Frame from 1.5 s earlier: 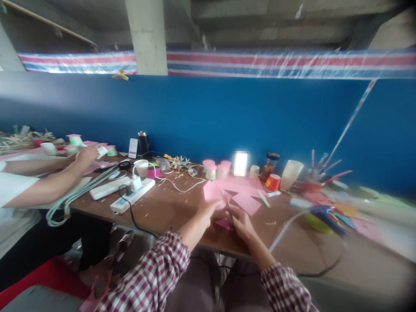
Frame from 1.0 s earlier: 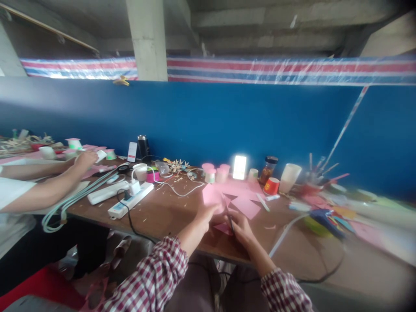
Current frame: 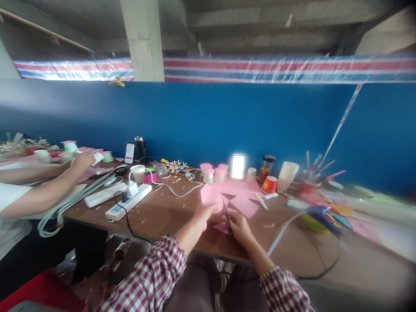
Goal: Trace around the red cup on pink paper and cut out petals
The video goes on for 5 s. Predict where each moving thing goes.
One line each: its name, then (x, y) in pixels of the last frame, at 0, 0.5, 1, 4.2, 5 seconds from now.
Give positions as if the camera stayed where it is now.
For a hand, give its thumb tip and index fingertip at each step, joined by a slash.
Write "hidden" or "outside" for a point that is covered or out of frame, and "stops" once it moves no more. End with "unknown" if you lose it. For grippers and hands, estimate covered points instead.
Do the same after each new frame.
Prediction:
round pink paper cutout: (212, 198) (223, 207) (233, 205) (227, 189) hidden
black-handled scissors: (228, 217) (237, 210) (246, 209) (332, 224) (233, 197)
left hand: (219, 204)/(216, 203) (232, 216)/(229, 208) (236, 210)/(232, 211) (228, 198)/(228, 198) unknown
right hand: (222, 216)/(221, 218) (229, 212)/(231, 205) (238, 206)/(241, 203) (334, 236)/(330, 224) (229, 194)/(230, 191)

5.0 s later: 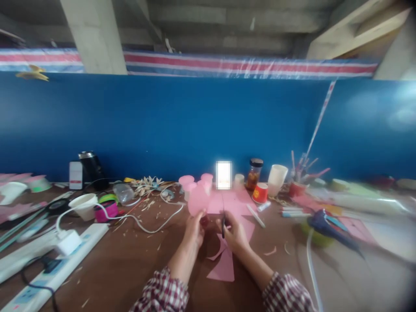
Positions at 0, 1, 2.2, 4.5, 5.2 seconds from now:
black-handled scissors: (223, 222) (238, 213) (220, 225) stops
right hand: (217, 220)/(218, 213) (232, 210)/(232, 207) (215, 226)/(210, 223) stops

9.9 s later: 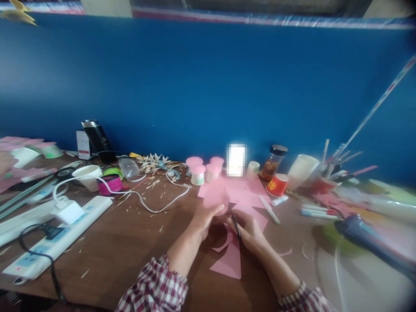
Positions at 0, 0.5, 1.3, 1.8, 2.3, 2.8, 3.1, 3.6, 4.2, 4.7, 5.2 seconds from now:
right hand: (227, 220)/(223, 214) (227, 220)/(223, 217) (227, 220)/(223, 216) (227, 219)/(222, 216) (226, 221)/(222, 218) (227, 221)/(222, 217) (227, 221)/(222, 218) (226, 221)/(223, 219) stops

